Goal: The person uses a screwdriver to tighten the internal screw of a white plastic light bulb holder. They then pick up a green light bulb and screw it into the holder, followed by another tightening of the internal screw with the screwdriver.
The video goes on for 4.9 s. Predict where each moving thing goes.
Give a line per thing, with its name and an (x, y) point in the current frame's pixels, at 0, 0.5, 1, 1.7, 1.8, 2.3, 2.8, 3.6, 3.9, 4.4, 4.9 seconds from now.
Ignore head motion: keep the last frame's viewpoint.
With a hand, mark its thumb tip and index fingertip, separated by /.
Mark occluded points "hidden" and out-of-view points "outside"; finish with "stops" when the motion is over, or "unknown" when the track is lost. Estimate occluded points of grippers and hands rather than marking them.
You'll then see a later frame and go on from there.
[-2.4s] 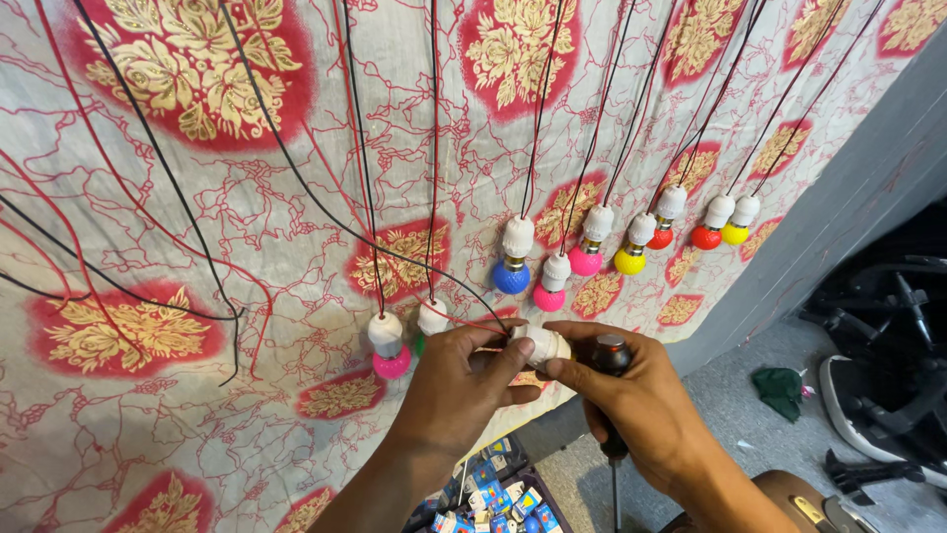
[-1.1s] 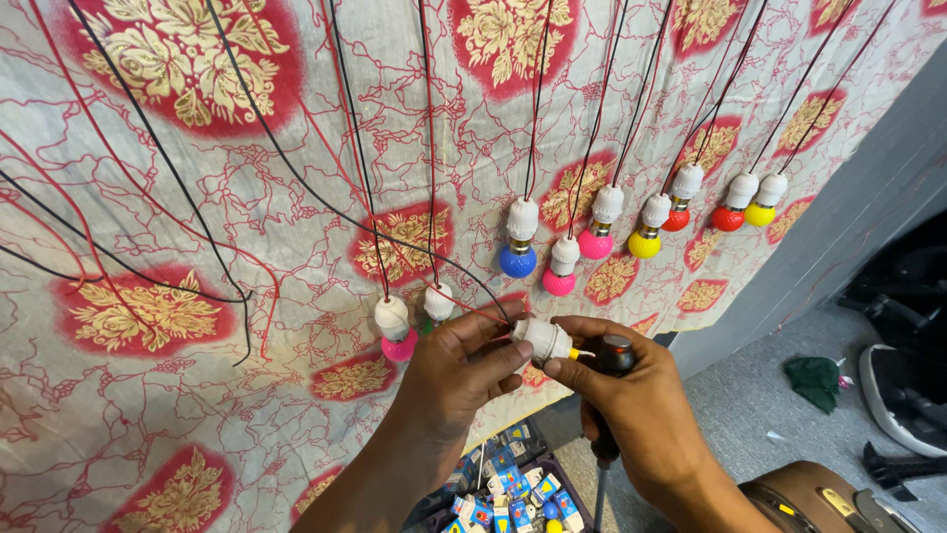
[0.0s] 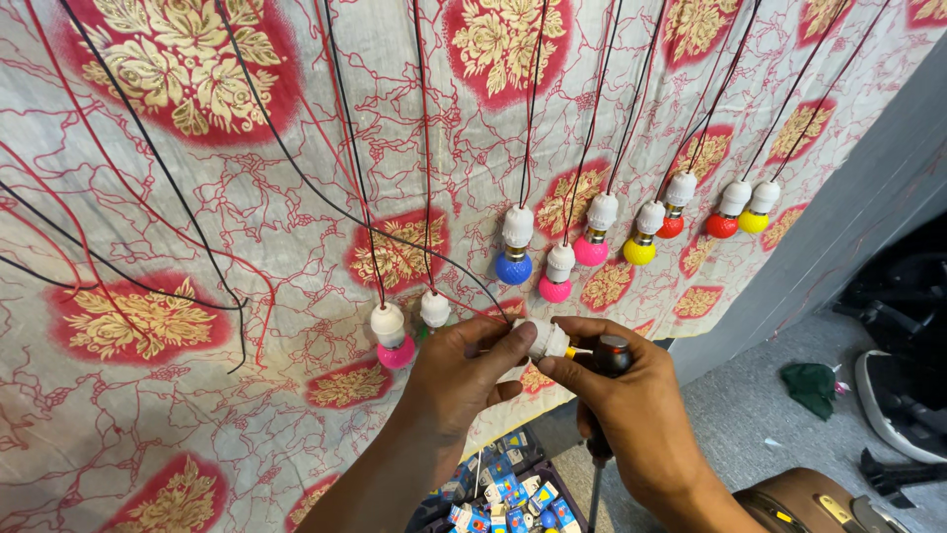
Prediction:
white plastic bulb holder: (543, 339) (531, 349) (514, 357) (474, 358) (470, 354) (409, 374) (364, 366) (318, 362) stops
dark-handled screwdriver: (601, 432) (592, 442) (572, 451) (533, 451) (530, 451) (540, 460) (542, 478) (649, 505) (692, 512) outside (784, 517)
green light bulb: hidden hidden hidden hidden hidden outside outside outside outside outside (844, 525)
left hand: (526, 333)/(531, 336) (523, 338)/(528, 348) (517, 354)/(521, 357) (478, 356)/(481, 354) (472, 353)/(478, 350) (418, 365)/(420, 348) (371, 360)/(380, 360) (579, 509)/(588, 511) (628, 459)/(632, 473) (761, 508)/(759, 521) (749, 465)/(752, 474)
right hand: (548, 361)/(557, 336) (541, 365)/(542, 346) (542, 346)/(531, 368) (501, 351)/(495, 363) (497, 351)/(489, 358) (526, 360)/(517, 360) (537, 379)/(535, 388) (703, 470)/(691, 477) (761, 532)/outside outside (837, 528)/(827, 505)

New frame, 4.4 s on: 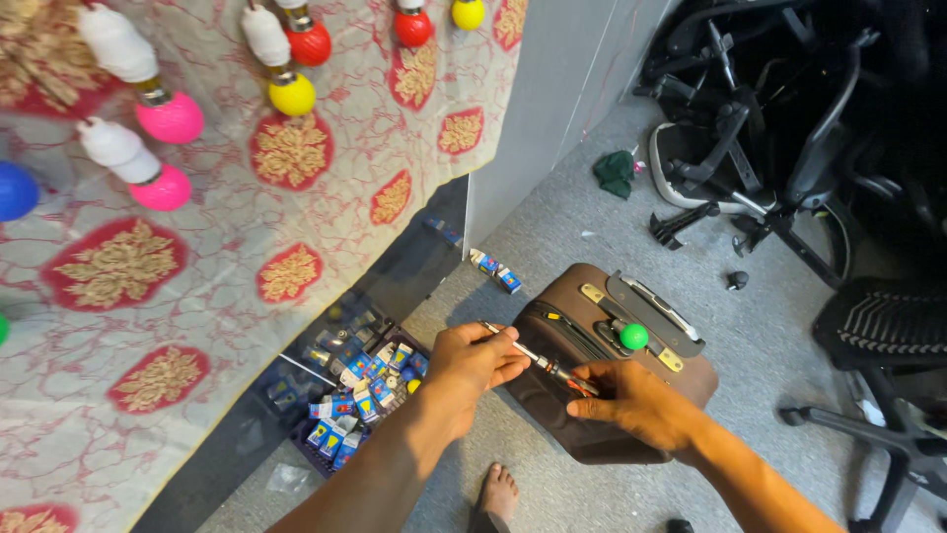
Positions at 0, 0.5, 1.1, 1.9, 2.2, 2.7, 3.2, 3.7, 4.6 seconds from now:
dark-handled screwdriver: (559, 373) (572, 311) (571, 315) (580, 280) (580, 280) hidden hidden hidden hidden
green light bulb: (633, 336) (613, 301) (620, 309) (618, 290) (619, 293) (532, 280) (382, 289) (223, 338) outside
left hand: (513, 332)/(515, 343) (534, 281)/(539, 287) (540, 275)/(545, 286) (541, 285)/(532, 291) (533, 288)/(523, 291) (528, 278)/(518, 268) (359, 270)/(374, 279) (192, 329)/(220, 316) outside
right hand: (567, 414)/(567, 400) (607, 306)/(603, 288) (607, 294)/(600, 294) (602, 301)/(609, 281) (602, 304)/(611, 286) (512, 299)/(515, 271) (444, 246)/(438, 282) (232, 287)/(217, 318) outside

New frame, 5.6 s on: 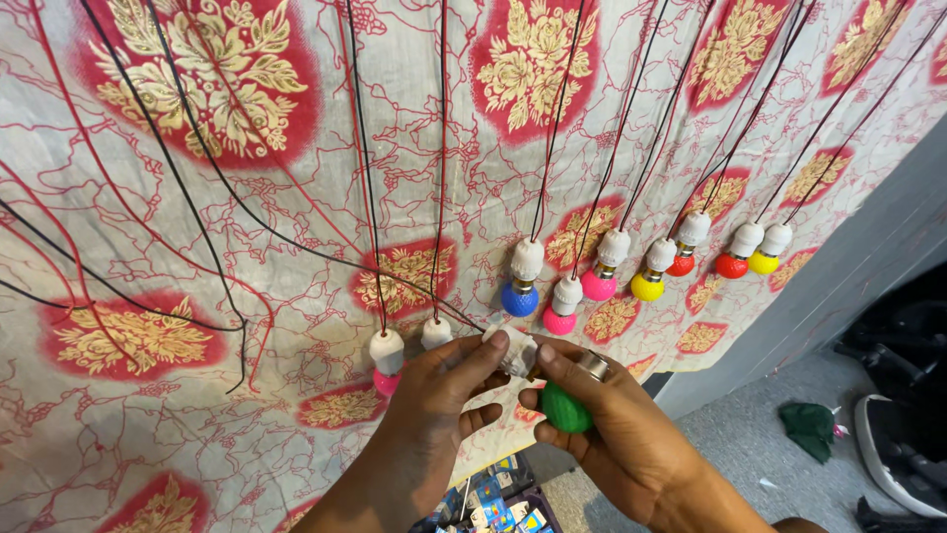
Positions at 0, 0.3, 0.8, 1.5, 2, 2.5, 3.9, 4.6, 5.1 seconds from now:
white plastic bulb holder: (513, 351) (517, 347) (485, 338) (469, 333) (431, 338) (386, 340) (392, 344) (366, 353) (397, 344)
green light bulb: (568, 403) (574, 395) (571, 363) (519, 371) (489, 373) (455, 371) (424, 424) (435, 418) (470, 405)
left hand: (494, 342)/(513, 352) (510, 343)/(521, 356) (477, 333)/(481, 332) (444, 353)/(451, 328) (420, 330)/(432, 345) (372, 330)/(390, 339) (332, 337)/(358, 340) (354, 341)/(377, 352) (386, 334)/(398, 342)
right hand: (552, 351)/(535, 360) (544, 348)/(532, 347) (556, 343)/(535, 336) (501, 335)/(488, 334) (480, 333)/(461, 337) (431, 344)/(427, 341) (413, 363)/(409, 369) (426, 382)/(419, 386) (443, 371)/(434, 355)

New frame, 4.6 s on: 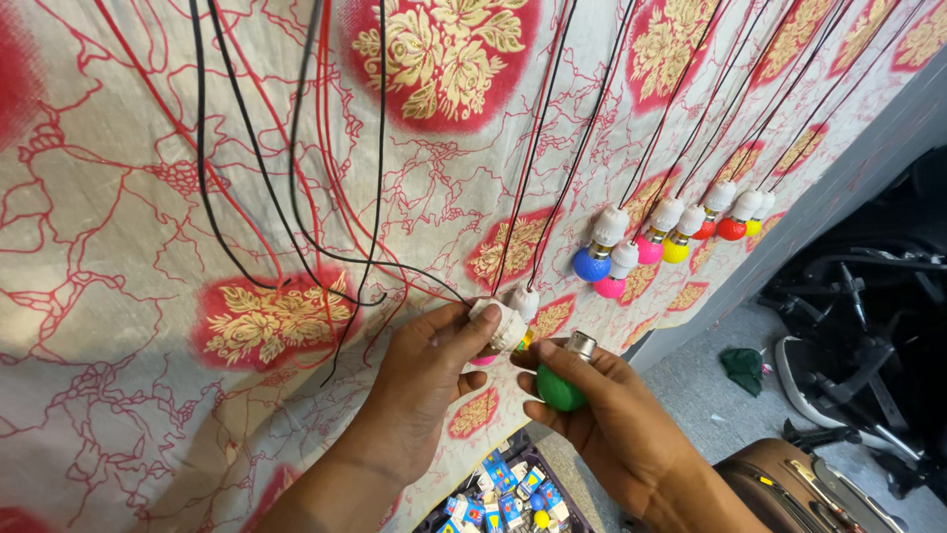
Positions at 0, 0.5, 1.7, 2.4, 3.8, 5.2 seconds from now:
white plastic bulb holder: (500, 326) (514, 315) (568, 301) (575, 298) (526, 309) (479, 306)
green light bulb: (562, 382) (590, 367) (615, 348) (621, 346) (580, 357) (539, 366)
left hand: (489, 314)/(500, 325) (511, 306)/(513, 314) (572, 295)/(579, 306) (573, 293)/(586, 304) (512, 305)/(522, 294) (440, 285)/(451, 295)
right hand: (551, 349)/(533, 355) (564, 337)/(538, 325) (590, 303)/(562, 322) (593, 303)/(569, 322) (540, 326)/(517, 313) (507, 319)/(489, 318)

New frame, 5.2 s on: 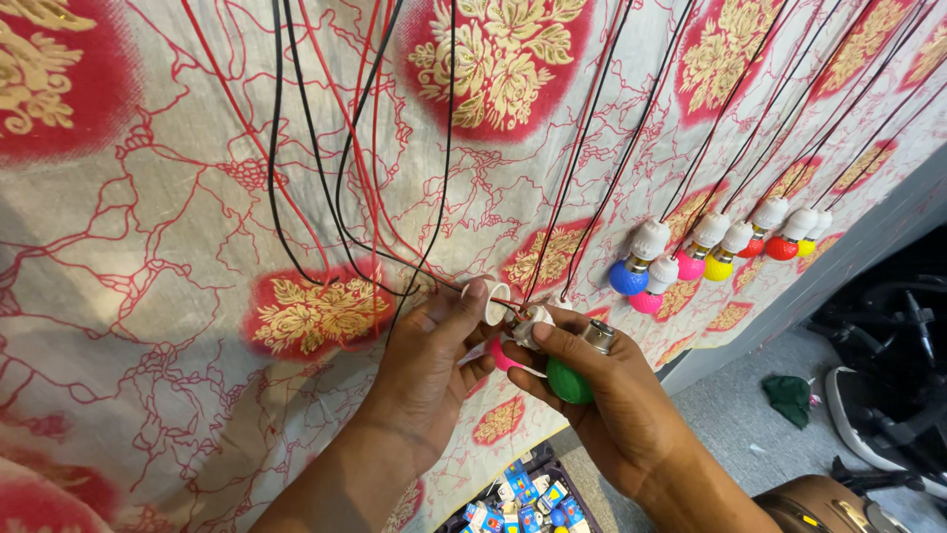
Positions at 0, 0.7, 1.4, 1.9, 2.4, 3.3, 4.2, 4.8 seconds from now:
white plastic bulb holder: (515, 312) (522, 318) (528, 326) (526, 321) (527, 320) (534, 316) (543, 322) (547, 328)
green light bulb: (573, 376) (578, 378) (579, 382) (575, 380) (575, 375) (581, 374) (590, 381) (593, 387)
left hand: (478, 288)/(487, 300) (493, 308)/(501, 287) (509, 325)/(516, 300) (510, 322)/(515, 304) (514, 324)/(518, 312) (515, 310)/(529, 311) (516, 318)/(528, 294) (524, 325)/(536, 309)
right hand: (543, 326)/(524, 325) (546, 335)/(540, 313) (543, 343)/(539, 317) (537, 336)/(533, 316) (543, 326)/(524, 316) (552, 324)/(540, 309) (560, 335)/(556, 318) (562, 341)/(557, 323)

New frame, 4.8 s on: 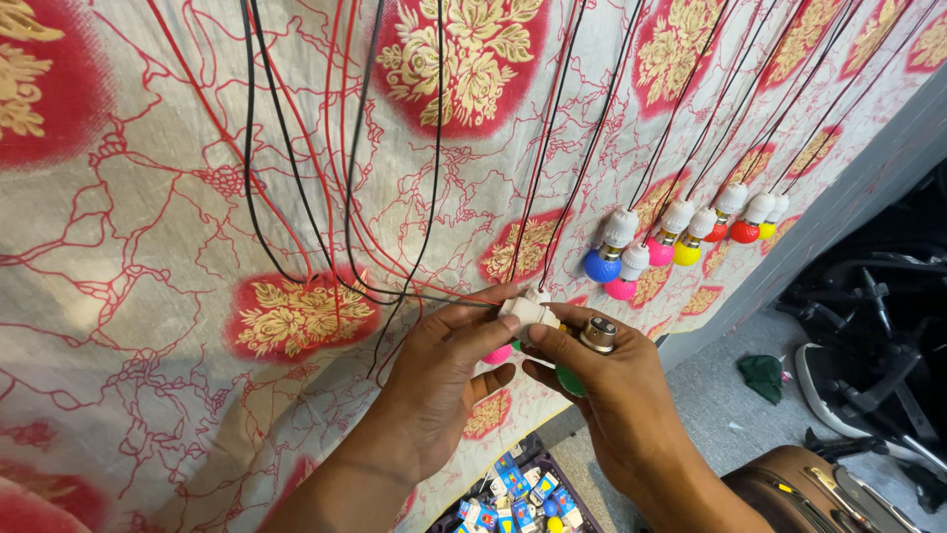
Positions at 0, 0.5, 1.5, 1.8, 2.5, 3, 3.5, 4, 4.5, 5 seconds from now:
white plastic bulb holder: (528, 320) (529, 320) (534, 317) (537, 319) (537, 338) (546, 334) (549, 329) (571, 316) (592, 283) (583, 294)
green light bulb: (576, 375) (575, 375) (580, 372) (581, 374) (584, 388) (601, 366) (603, 369) (632, 347) (654, 305) (636, 312)
left hand: (505, 318)/(517, 302) (498, 303)/(514, 295) (502, 301)/(512, 305) (511, 303)/(519, 305) (511, 325)/(520, 328) (527, 320)/(537, 328) (550, 321)/(554, 325) (537, 296)/(561, 321) (532, 327)/(548, 327) (563, 306)/(565, 278)
right hand: (543, 332)/(538, 315) (539, 335)/(533, 317) (544, 331)/(536, 313) (545, 334)/(538, 315) (548, 350)/(547, 325) (550, 354)/(552, 329) (569, 332)/(555, 333) (580, 333)/(572, 301) (595, 296)/(603, 275) (585, 305)/(595, 287)

